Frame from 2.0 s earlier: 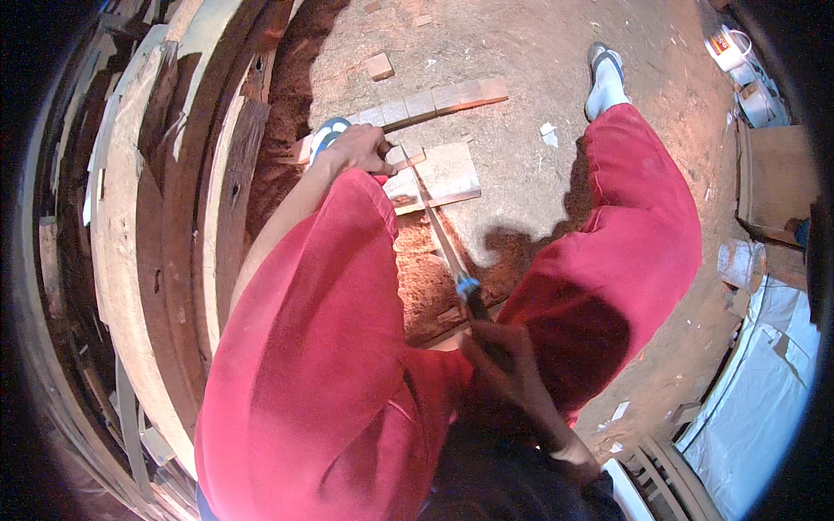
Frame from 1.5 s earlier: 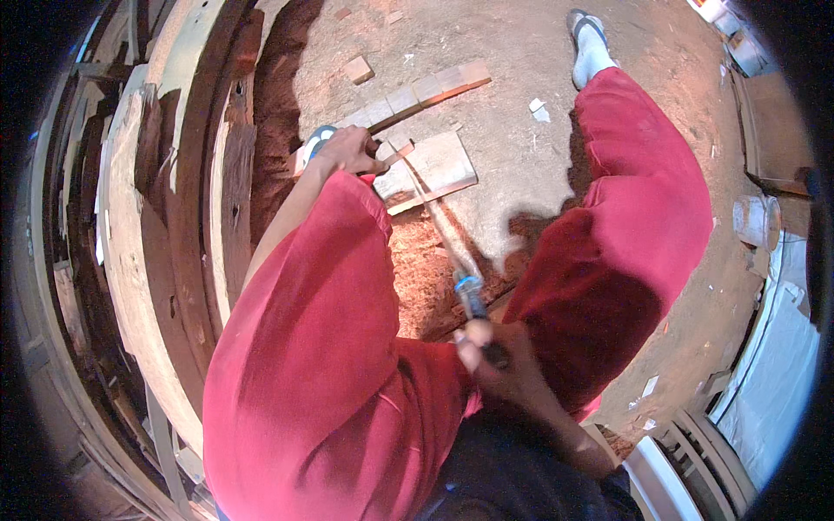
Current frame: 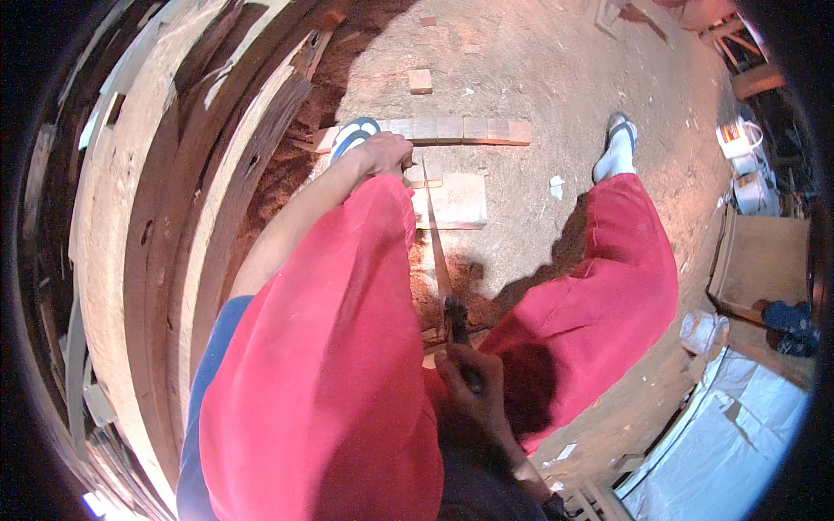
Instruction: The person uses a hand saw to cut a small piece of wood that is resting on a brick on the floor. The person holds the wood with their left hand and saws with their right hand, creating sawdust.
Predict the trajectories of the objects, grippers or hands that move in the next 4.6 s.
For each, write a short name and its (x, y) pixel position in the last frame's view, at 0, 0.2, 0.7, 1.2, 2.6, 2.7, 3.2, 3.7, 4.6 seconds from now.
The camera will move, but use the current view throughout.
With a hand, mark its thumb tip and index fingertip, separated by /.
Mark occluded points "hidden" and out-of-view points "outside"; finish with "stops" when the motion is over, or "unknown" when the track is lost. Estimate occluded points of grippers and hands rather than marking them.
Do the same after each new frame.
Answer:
hand saw with dark handle: (444, 281) (454, 290) (448, 275) (547, 267) (564, 226) (561, 222) (520, 244) (462, 280) (442, 265)
left hand: (409, 185)/(398, 169) (409, 185)/(406, 165) (408, 181)/(406, 166) (411, 190)/(404, 172) (410, 184)/(410, 180) (417, 184)/(412, 178) (419, 189)/(431, 155) (416, 183)/(411, 154) (407, 182)/(403, 163)
right hand: (446, 361)/(453, 377) (452, 370)/(458, 384) (451, 387)/(461, 380) (544, 361)/(554, 374) (569, 295)/(579, 287) (571, 294)/(582, 287) (538, 345)/(545, 351) (479, 379)/(489, 385) (433, 361)/(447, 373)

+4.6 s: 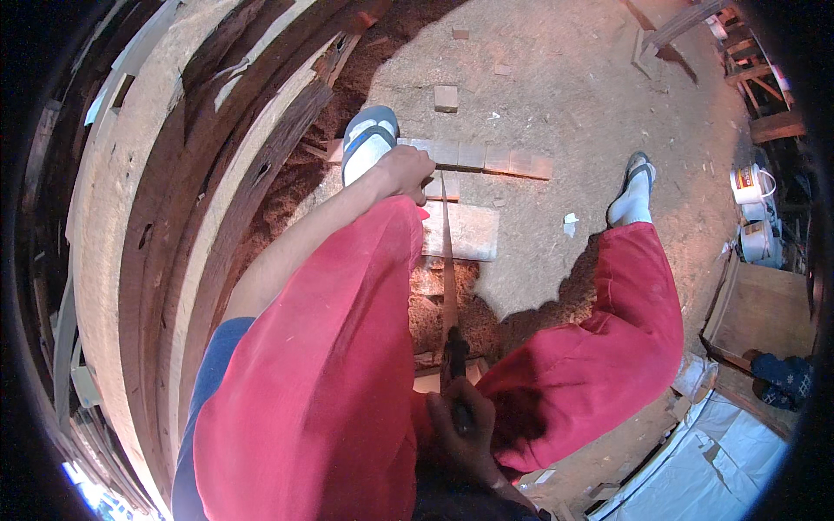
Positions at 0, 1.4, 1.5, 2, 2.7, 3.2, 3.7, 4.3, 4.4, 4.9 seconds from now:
hand saw with dark handle: (451, 306) (464, 322) (466, 323) (462, 316) (459, 316) (457, 333) (464, 322) (464, 340) (466, 325) (462, 337)
small wood piece: (440, 189) (443, 203) (444, 206) (446, 204) (447, 197) stops
left hand: (420, 204)/(418, 183) (422, 211)/(420, 197) (422, 212)/(421, 200) (426, 216)/(419, 194) (430, 215)/(422, 191) (426, 211)/(420, 191) (426, 211)/(414, 189) (430, 213)/(415, 190) (430, 212)/(413, 189) (429, 212)/(422, 189)
right hand: (432, 401)/(445, 413) (470, 414)/(479, 417) (469, 413)/(475, 415) (455, 407)/(462, 423) (452, 408)/(458, 421) (446, 429)/(452, 427) (442, 405)/(451, 416) (444, 419)/(457, 439) (446, 405)/(458, 429) (453, 410)/(463, 435)

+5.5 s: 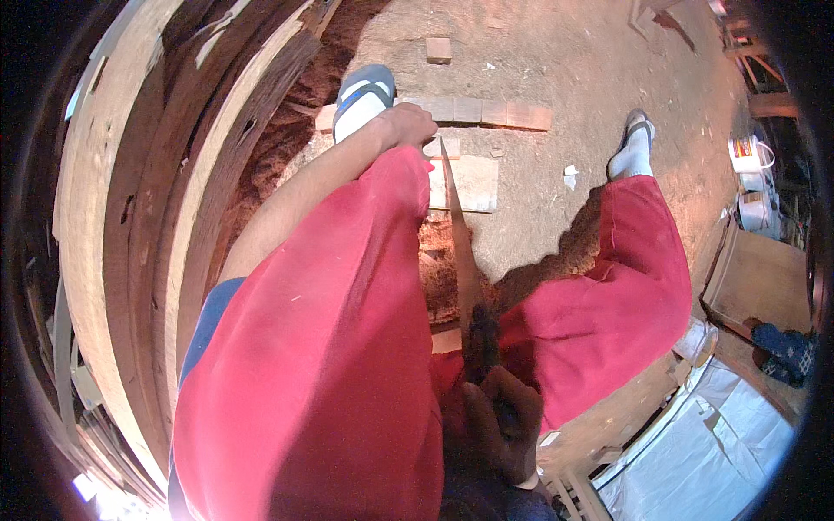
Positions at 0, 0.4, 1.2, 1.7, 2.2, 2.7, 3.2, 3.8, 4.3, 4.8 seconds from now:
hand saw with dark handle: (470, 287) (479, 288) (465, 274) (476, 289) (469, 276) (476, 271) (465, 278) (466, 276) (476, 274) (462, 275)
left hand: (426, 168)/(416, 140) (425, 164)/(416, 141) (424, 161)/(414, 140) (424, 165)/(411, 140) (423, 165)/(413, 141) (426, 163)/(417, 141) (421, 151)/(419, 139) stops
right hand: (469, 378)/(485, 399) (479, 375)/(489, 395) (462, 367)/(471, 385) (459, 378)/(462, 373) (462, 367)/(474, 383) (478, 342)/(484, 362) (473, 364)/(476, 372) (460, 368)/(466, 379) (474, 362)/(483, 383) (455, 374)/(467, 393)

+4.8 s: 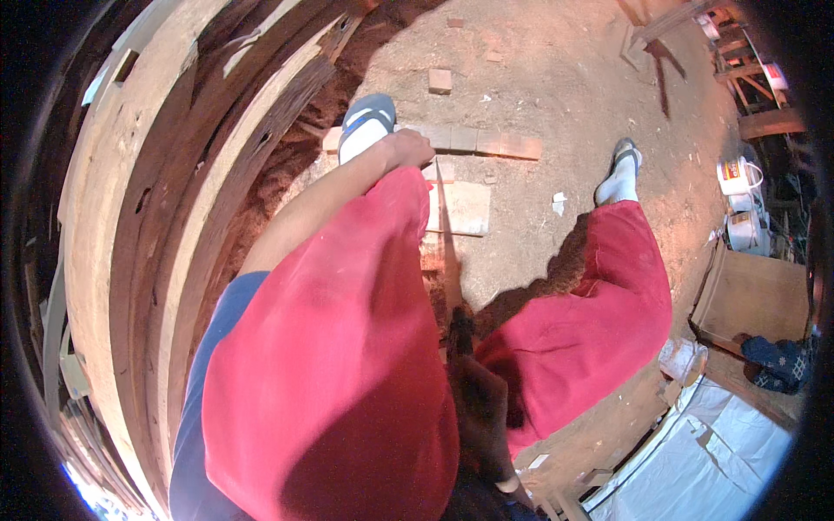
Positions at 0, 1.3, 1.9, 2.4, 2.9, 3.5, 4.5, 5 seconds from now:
hand saw with dark handle: (453, 287) (456, 304) (457, 272) (463, 292) (453, 280) (457, 283) (457, 288) (457, 279)
right hand: (444, 379)/(456, 397) (443, 383)/(452, 405) (451, 362)/(466, 385) (451, 377)/(461, 397) (449, 361)/(456, 382) (452, 371)/(459, 383) (458, 372)/(463, 382) (441, 366)/(447, 382)

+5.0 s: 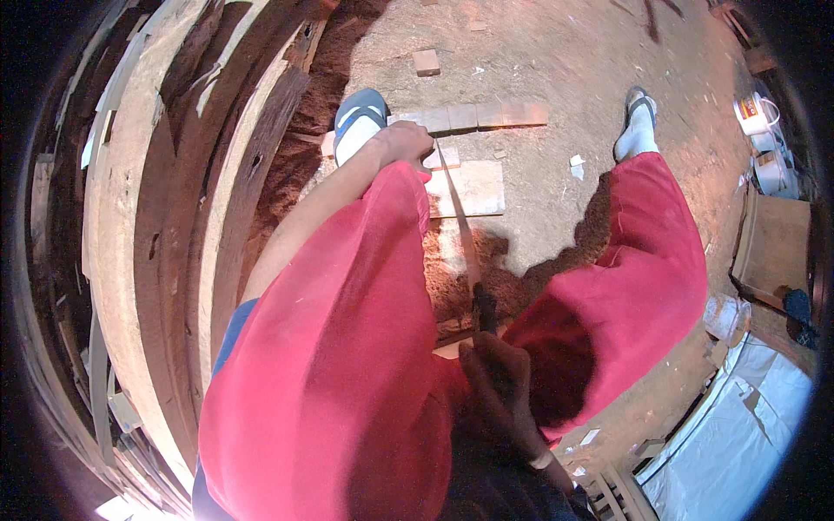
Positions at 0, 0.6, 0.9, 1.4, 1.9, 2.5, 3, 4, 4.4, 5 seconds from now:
hand saw with dark handle: (472, 268) (479, 291) (477, 294) (473, 273) (481, 287) (477, 305) (469, 293) (460, 273) (479, 301) (491, 303)
small wood piece: (440, 159) (443, 158) (443, 157) (442, 157) (440, 161) (431, 161) (440, 163) (446, 158) (449, 182) (449, 185)
left hand: (428, 177)/(418, 156) (429, 180)/(418, 155) (427, 178)/(416, 153) (428, 173)/(412, 156) (427, 174)/(411, 155) (425, 177)/(411, 158) (425, 176)/(414, 159) (424, 169)/(415, 153) (431, 199)/(421, 178) (432, 201)/(424, 179)
right hand: (464, 361)/(472, 377) (475, 386)/(476, 379) (470, 393)/(478, 369) (472, 375)/(477, 362) (480, 381)/(496, 367) (487, 398)/(506, 384) (463, 379)/(473, 395) (459, 352)/(448, 344) (468, 374)/(473, 383) (503, 384)/(514, 399)

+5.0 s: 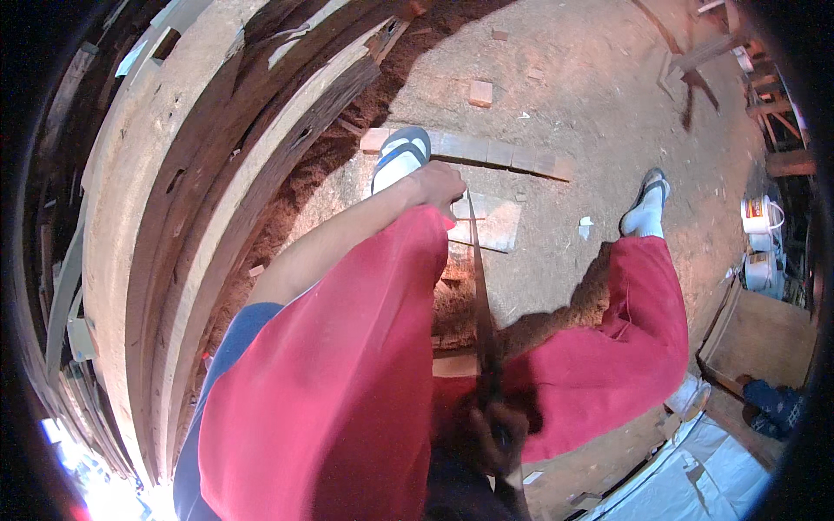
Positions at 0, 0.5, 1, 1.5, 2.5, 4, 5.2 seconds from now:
hand saw with dark handle: (485, 328) (488, 325) (477, 308) (483, 301) (495, 300) (486, 302) (487, 308)
right hand: (479, 404)/(486, 420) (479, 417)/(487, 423) (455, 397)/(467, 387) (463, 393)/(476, 384) (491, 392)/(504, 384) (462, 390)/(476, 408) (481, 389)/(488, 409)

